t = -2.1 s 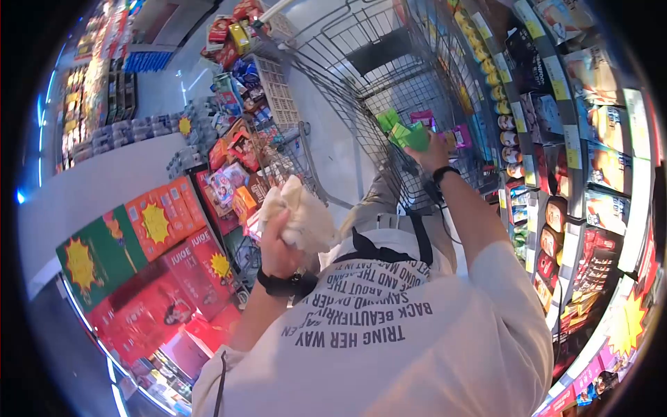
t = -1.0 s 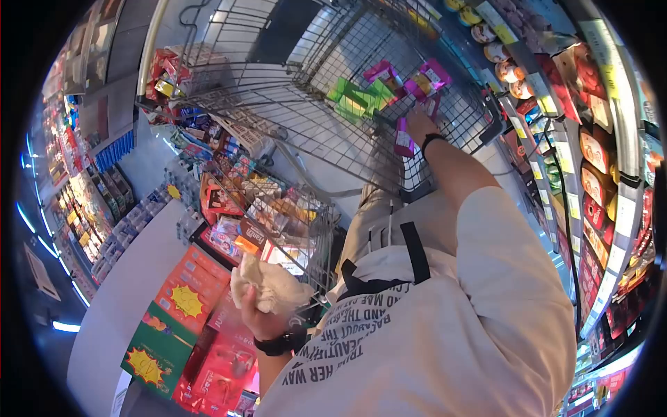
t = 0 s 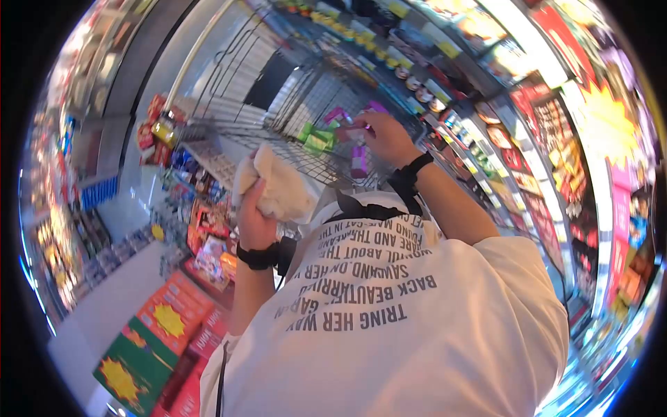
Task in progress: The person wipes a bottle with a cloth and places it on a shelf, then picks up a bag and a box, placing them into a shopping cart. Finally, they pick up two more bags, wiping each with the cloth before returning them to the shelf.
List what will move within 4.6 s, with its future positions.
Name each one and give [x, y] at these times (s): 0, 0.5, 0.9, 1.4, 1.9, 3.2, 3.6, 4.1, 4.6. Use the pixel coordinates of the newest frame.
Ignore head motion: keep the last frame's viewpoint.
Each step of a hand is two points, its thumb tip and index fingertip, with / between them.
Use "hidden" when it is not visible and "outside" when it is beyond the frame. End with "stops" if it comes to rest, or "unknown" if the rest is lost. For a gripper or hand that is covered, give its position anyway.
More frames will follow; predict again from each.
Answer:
white cloth: [278, 186] [343, 180] [423, 201] [419, 182] [397, 204] [341, 130] [322, 146] [406, 140] [419, 176]
magenta tea pouch with white label: [354, 129] [401, 188] [476, 194] [458, 116] [416, 86] [426, 143] [405, 147] [475, 160] [451, 177]
left hand: [256, 181]/[260, 157] [342, 201]/[367, 189] [429, 217]/[447, 185] [424, 181]/[444, 153] [411, 204]/[436, 178] [376, 158]/[387, 130] [353, 160]/[351, 111] [428, 160]/[442, 130] [462, 219]/[482, 164]
right hand: [365, 132]/[357, 122] [417, 188]/[420, 174] [479, 184]/[488, 162] [457, 159]/[456, 137] [433, 167]/[420, 129] [464, 169]/[451, 130] [372, 201]/[453, 129] [434, 213]/[457, 139] [438, 224]/[505, 169]

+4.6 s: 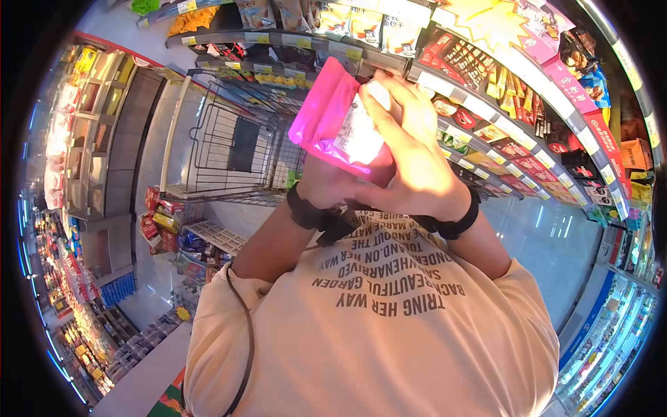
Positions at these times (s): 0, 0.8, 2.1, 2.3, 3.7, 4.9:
white cloth: [310, 130] [328, 158] [321, 202] [324, 205] [269, 148] [279, 149]
magenta tea pouch with white label: [342, 123] [376, 142] [361, 132] [360, 131] [360, 162] [365, 161]
left hand: [375, 152]/[375, 107] [344, 158]/[322, 118] [345, 221]/[346, 184] [299, 189]/[318, 161] [243, 154]/[243, 129] [244, 151]/[252, 134]
right hand: [365, 171]/[369, 90] [355, 185]/[332, 117] [374, 186]/[359, 136] [358, 186]/[364, 130] [358, 194]/[336, 166] [363, 195]/[347, 154]

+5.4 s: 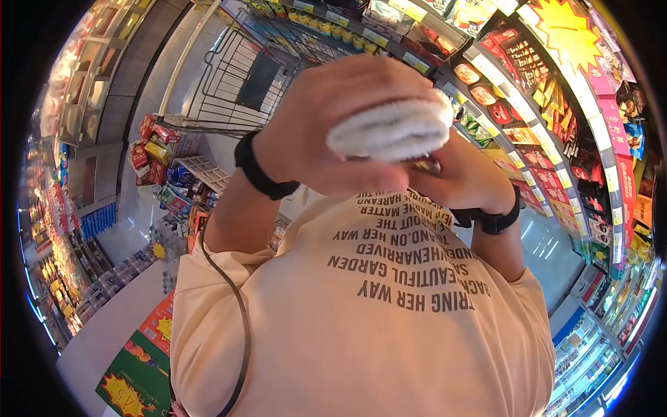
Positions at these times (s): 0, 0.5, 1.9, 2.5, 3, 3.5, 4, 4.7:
white cloth: [391, 130] [386, 147] [281, 62] [332, 81] [365, 103] [371, 72] [354, 67] [394, 77]
magenta tea pouch with white label: [425, 164] [421, 174] [428, 119] [439, 69] [440, 53] [498, 73] [504, 78] [533, 33]
left hand: [404, 196]/[426, 103] [387, 157]/[402, 113] [232, 45]/[257, 24] [319, 62]/[346, 51] [361, 66]/[386, 57] [336, 47]/[370, 38] [317, 53]/[344, 41] [372, 58]/[392, 47]
right hand: [408, 175]/[398, 154] [415, 185]/[397, 163] [432, 152]/[413, 121] [425, 105]/[417, 78] [409, 84]/[422, 62] [472, 79]/[492, 59] [496, 84]/[509, 66] [517, 64]/[544, 28]

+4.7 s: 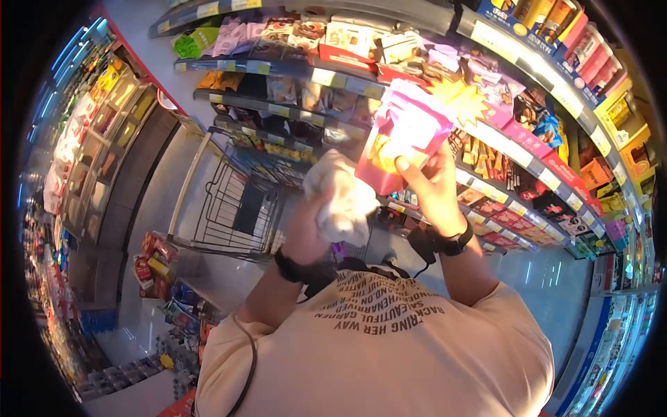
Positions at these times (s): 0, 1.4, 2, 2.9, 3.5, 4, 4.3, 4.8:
white cloth: [342, 198] [329, 219] [319, 214] [302, 208] [301, 208] [299, 212] [312, 216] [266, 251]
left hand: [326, 191]/[338, 178] [324, 216]/[330, 192] [323, 226]/[316, 202] [305, 213]/[293, 194] [327, 236]/[292, 206] [314, 223]/[287, 206] [274, 204]/[302, 184] [251, 261]/[262, 248]

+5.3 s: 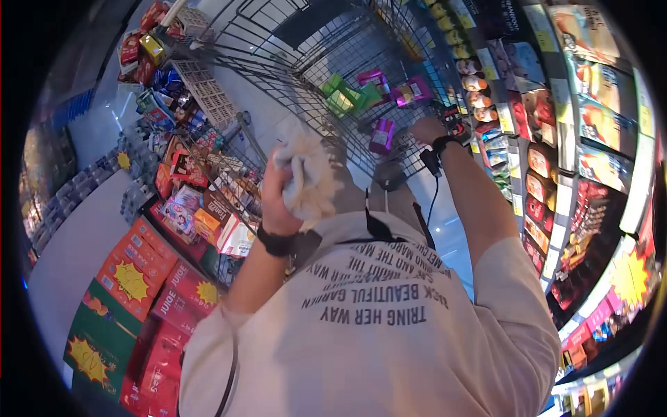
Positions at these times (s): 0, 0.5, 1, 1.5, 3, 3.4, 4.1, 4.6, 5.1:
white cloth: [306, 175] [309, 200] [310, 186] [380, 102] [536, 372] [522, 306] [514, 305] [512, 320] [567, 346]
magenta tea pouch with white label: [411, 93] [411, 93] [405, 89] [452, 141] [588, 334] [568, 321] [566, 306] [568, 296] [541, 322]
left hand: [287, 166]/[298, 146] [297, 198]/[296, 187] [298, 178]/[300, 171] [360, 101]/[371, 56] [521, 373]/[535, 375] [549, 306]/[573, 271] [512, 312]/[542, 278] [502, 325]/[534, 306] [531, 336]/[561, 358]
right hand: [408, 133]/[416, 138] [410, 100]/[416, 106] [404, 90]/[408, 91] [473, 148]/[455, 120] [584, 344]/[594, 325] [550, 339]/[593, 296] [560, 314]/[574, 295] [556, 313]/[567, 288] [540, 329]/[556, 301]

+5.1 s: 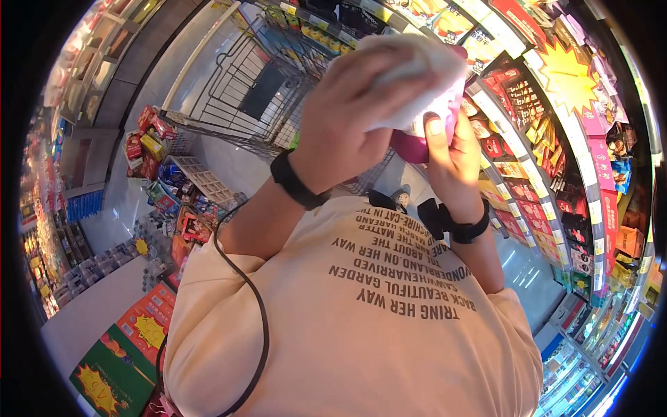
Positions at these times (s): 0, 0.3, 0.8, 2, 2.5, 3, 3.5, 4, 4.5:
white cloth: [415, 75] [457, 159] [408, 103] [413, 125] [420, 136] [414, 151] [375, 151] [372, 141] [355, 131]
magenta tea pouch with white label: [429, 117] [459, 84] [442, 107] [469, 82] [500, 141] hidden hidden hidden hidden
left hand: [382, 102]/[417, 80] [424, 172]/[466, 170] [411, 119]/[416, 81] [438, 131]/[432, 91] [438, 150]/[435, 120] [426, 151]/[423, 125] [386, 157]/[383, 122] [381, 139]/[378, 120] [362, 125]/[357, 103]
right hand: [431, 119]/[423, 96] [496, 103]/[467, 92] [461, 113]/[444, 80] [458, 104]/[497, 80] [513, 158]/[516, 127] unknown

